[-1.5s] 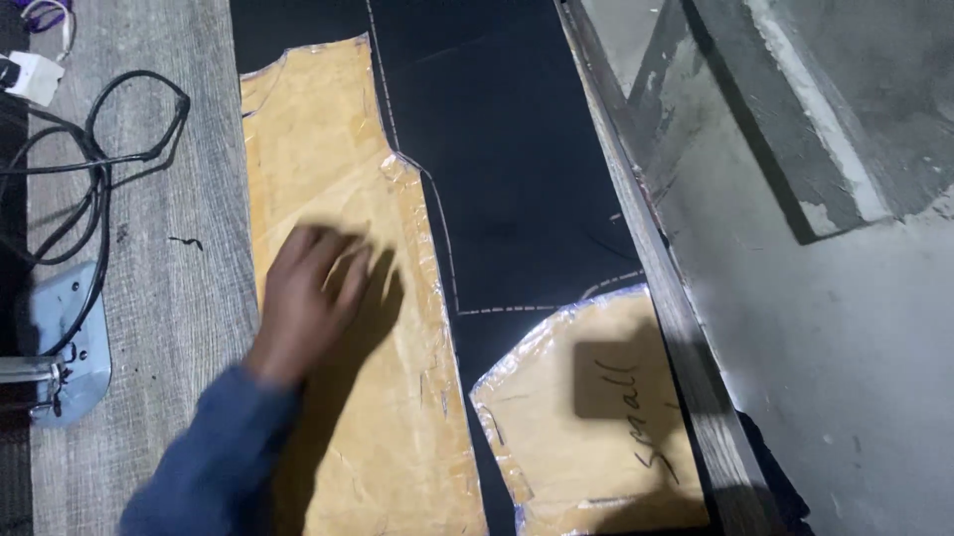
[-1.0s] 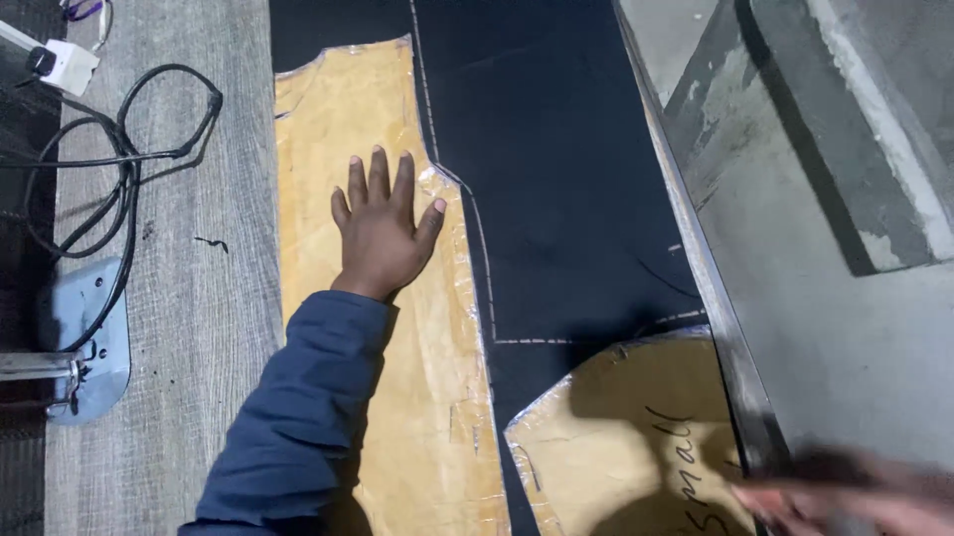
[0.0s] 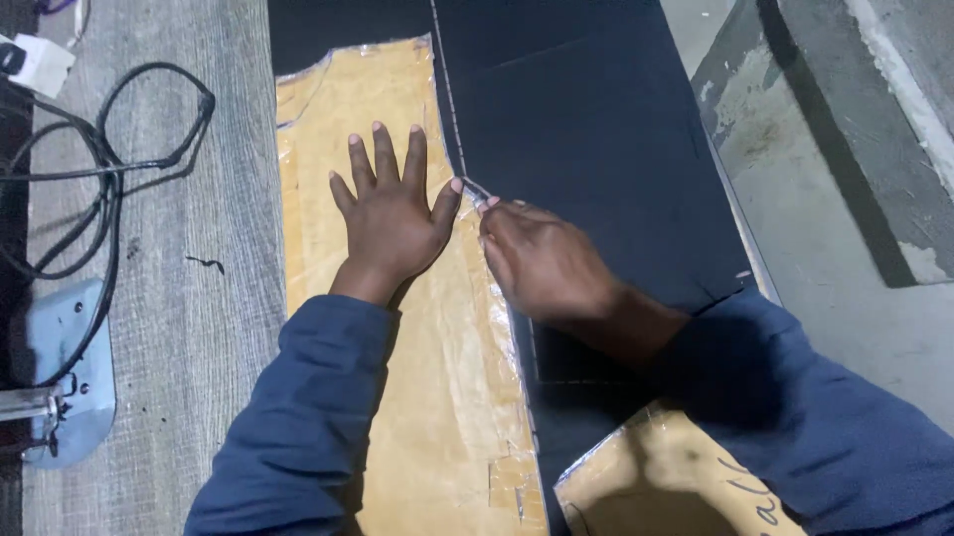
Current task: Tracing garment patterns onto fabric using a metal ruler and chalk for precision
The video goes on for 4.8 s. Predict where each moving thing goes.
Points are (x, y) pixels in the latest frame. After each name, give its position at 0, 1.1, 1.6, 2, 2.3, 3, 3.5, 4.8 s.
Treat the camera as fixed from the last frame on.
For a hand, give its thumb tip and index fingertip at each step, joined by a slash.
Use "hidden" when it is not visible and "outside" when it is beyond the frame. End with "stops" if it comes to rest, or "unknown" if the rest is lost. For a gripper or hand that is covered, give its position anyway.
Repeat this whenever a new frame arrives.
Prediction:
large brown paper bodice pattern: (405, 342) (413, 335) (411, 328) (411, 333) (409, 322) (411, 327) (409, 332) (312, 383)
left hand: (457, 182)/(416, 134) (444, 140)/(421, 133) (440, 100)/(429, 58) (438, 99)/(429, 56) (440, 98)/(430, 55) (432, 94)/(421, 61) (373, 184)/(341, 155) outside
right hand: (477, 242)/(483, 231) (488, 245)/(488, 230) (484, 246)/(486, 231) (486, 241)/(489, 230) (487, 244)/(488, 221) (487, 244)/(492, 240) (475, 242)/(484, 238) (447, 278)/(466, 271)

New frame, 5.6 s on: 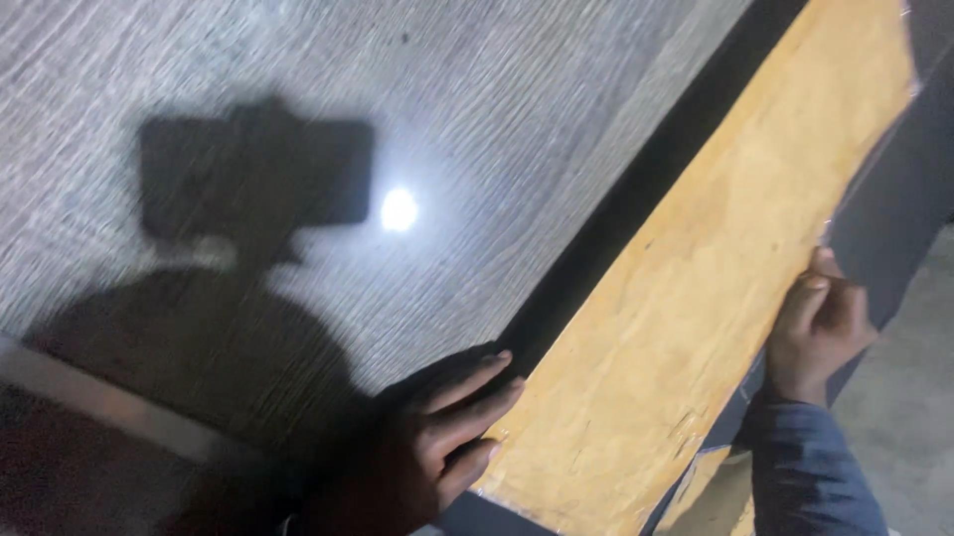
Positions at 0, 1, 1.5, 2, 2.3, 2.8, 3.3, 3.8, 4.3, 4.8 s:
large brown paper bodice pattern: (723, 261) (721, 268) (721, 261) (755, 257) stops
small piece of tailor's chalk: hidden hidden hidden (928, 299) (953, 185) (921, 70) (924, 71) (926, 71) (922, 97) (912, 114)
right hand: (824, 274)/(815, 274) (823, 276)/(811, 276) (879, 290)/(873, 277) (934, 302)/(927, 296) outside (929, 73)/(921, 76) (918, 57)/(912, 54) (928, 68)/(927, 75) (932, 103)/(920, 106) (914, 117)/(908, 123)

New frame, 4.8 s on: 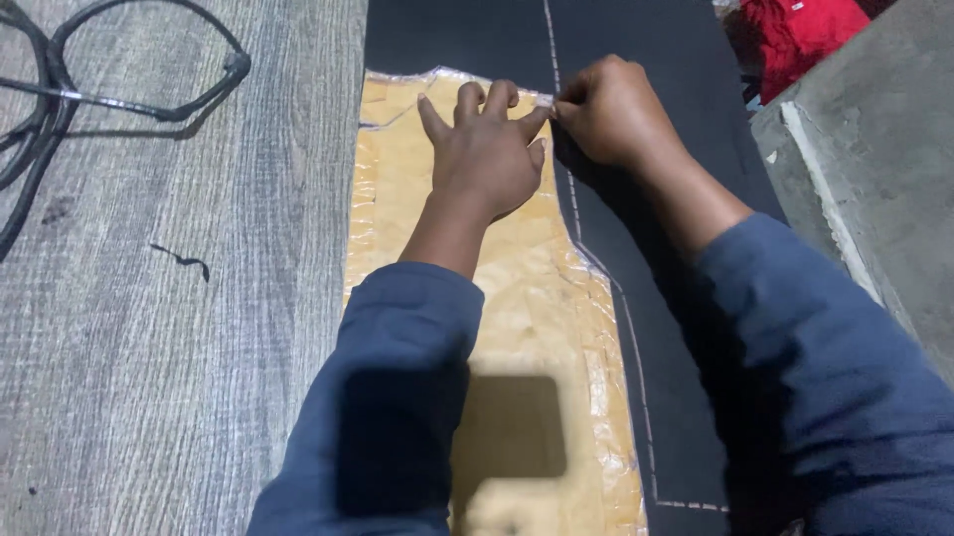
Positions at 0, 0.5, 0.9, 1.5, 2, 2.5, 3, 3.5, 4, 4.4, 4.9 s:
large brown paper bodice pattern: (492, 365) (492, 365) (492, 365) (492, 365) (492, 365) (492, 365) (492, 365) (492, 365) (456, 481) (489, 463) (469, 482)
small piece of tailor's chalk: (555, 109) (554, 102) (550, 114) (555, 191) (556, 205) (579, 248) (594, 268) hidden hidden hidden hidden
left hand: (540, 143)/(545, 114) (535, 156)/(540, 133) (545, 251)/(534, 133) (563, 261)/(535, 126) (578, 281)/(535, 128) (576, 284)/(533, 132) (586, 290)/(536, 133) outside/(160, 459) outside outside outside
right hand: (557, 110)/(563, 114) (566, 101)/(561, 102) (561, 119)/(567, 136) (560, 187)/(589, 206) (560, 205)/(560, 210) (580, 247)/(579, 247) (598, 268)/(596, 269) unknown

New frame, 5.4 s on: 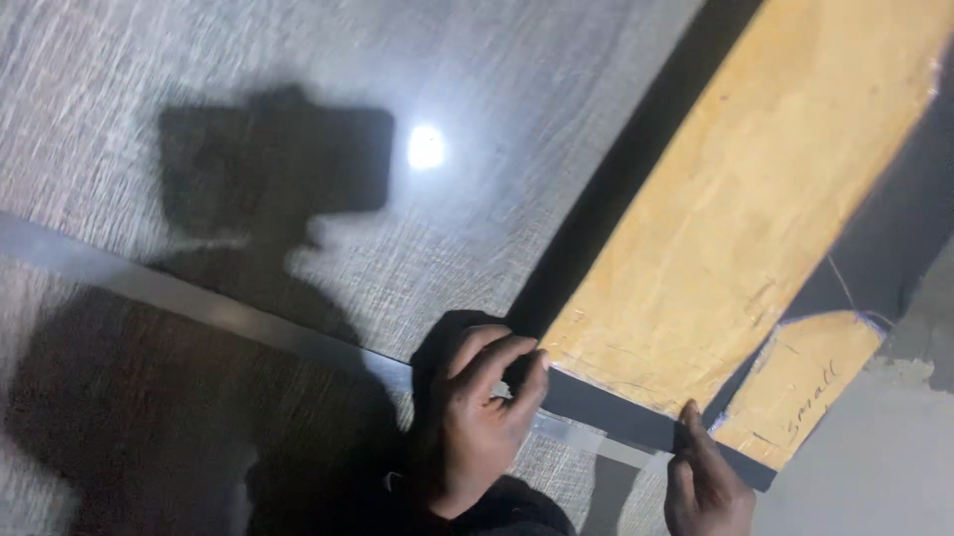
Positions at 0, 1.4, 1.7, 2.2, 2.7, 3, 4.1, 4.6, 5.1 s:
large brown paper bodice pattern: (760, 179) (752, 121) stops
small piece of tailor's chalk: hidden outside (952, 76) (936, 95) (853, 266) (892, 162) (854, 341) (783, 336) (747, 435)
left hand: (540, 350)/(533, 345) (870, 237)/(950, 139) (857, 229)/(927, 131) (867, 230)/(936, 133) (855, 260)/(949, 133) (825, 251)/(863, 205) (760, 382)/(837, 300) (724, 466)/(777, 385) (714, 452)/(770, 377)
right hand: (686, 457)/(689, 408) outside outside (935, 100)/(935, 91) (860, 269)/(845, 267) (893, 164)/(888, 160) (857, 354)/(835, 339) (775, 349)/(759, 347) (749, 445)/(745, 431)

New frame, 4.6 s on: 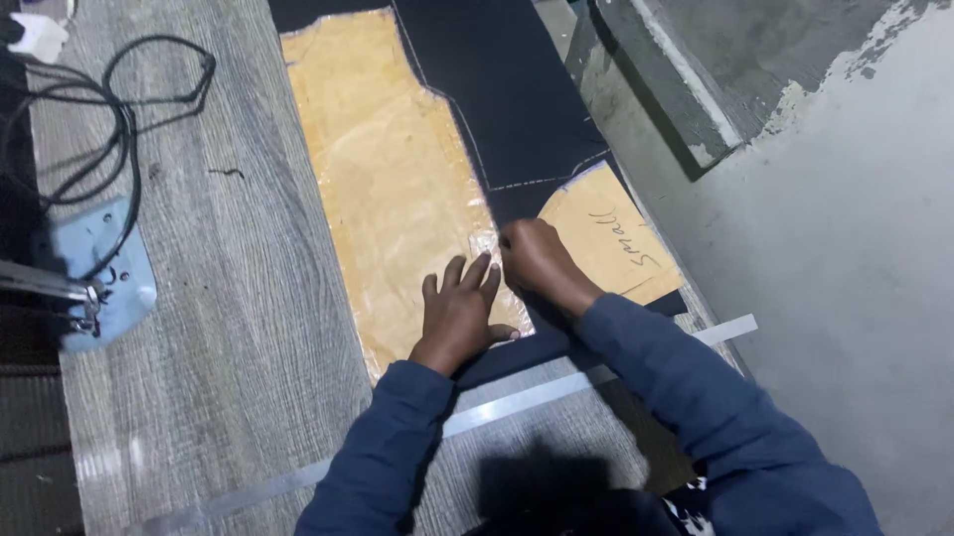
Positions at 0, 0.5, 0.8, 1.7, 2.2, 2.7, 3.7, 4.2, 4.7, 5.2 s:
long metal ruler: (465, 420) (465, 420) (465, 420) (465, 420) (469, 419) (494, 472) (521, 348) (514, 347) (526, 344) (545, 341)
small piece of tailor's chalk: (502, 241) (531, 305) hidden hidden hidden hidden hidden hidden hidden hidden
left hand: (516, 336)/(496, 271) (513, 334)/(496, 270) (524, 330)/(498, 268) (529, 335)/(497, 269) (473, 447)/(472, 428) (461, 497)/(469, 482) (386, 403)/(381, 387) (383, 403)/(378, 392) (441, 405)/(444, 383) (447, 413)/(446, 381)
right hand: (503, 251)/(508, 256) (533, 310)/(534, 304) (526, 307)/(528, 308) (550, 365)/(551, 364) (617, 466)/(598, 472) (595, 420)/(586, 450) (633, 314)/(631, 339) (627, 316)/(620, 346) (518, 368)/(520, 346) (535, 380)/(532, 342)

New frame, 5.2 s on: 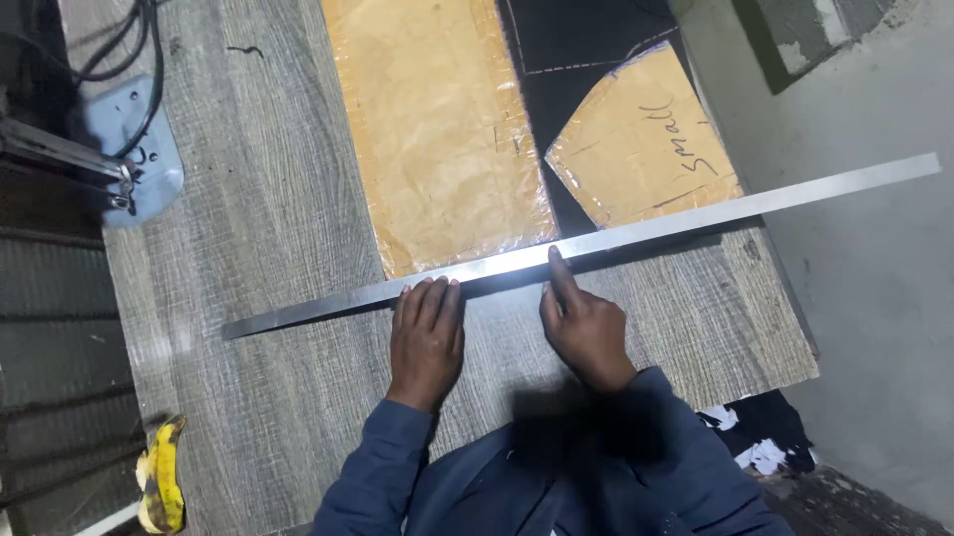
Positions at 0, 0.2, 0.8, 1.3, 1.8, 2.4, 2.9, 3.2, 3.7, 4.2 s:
long metal ruler: (566, 250) (579, 245) (586, 244) (565, 251) (554, 256) (554, 257) (556, 258) (545, 260) (540, 263) (545, 257)
left hand: (456, 316)/(458, 283) (461, 318)/(459, 285) (480, 325)/(480, 281) (480, 320)/(478, 279) (479, 309)/(476, 274) stops
right hand: (550, 289)/(551, 248) (566, 297)/(567, 255) (602, 299)/(596, 252) (592, 186)/(592, 126) (555, 158)/(585, 102) (570, 140)/(590, 87) (673, 95)/(696, 64) (647, 106)/(676, 35) (650, 114)/(666, 43) (804, 111)/(819, 77)

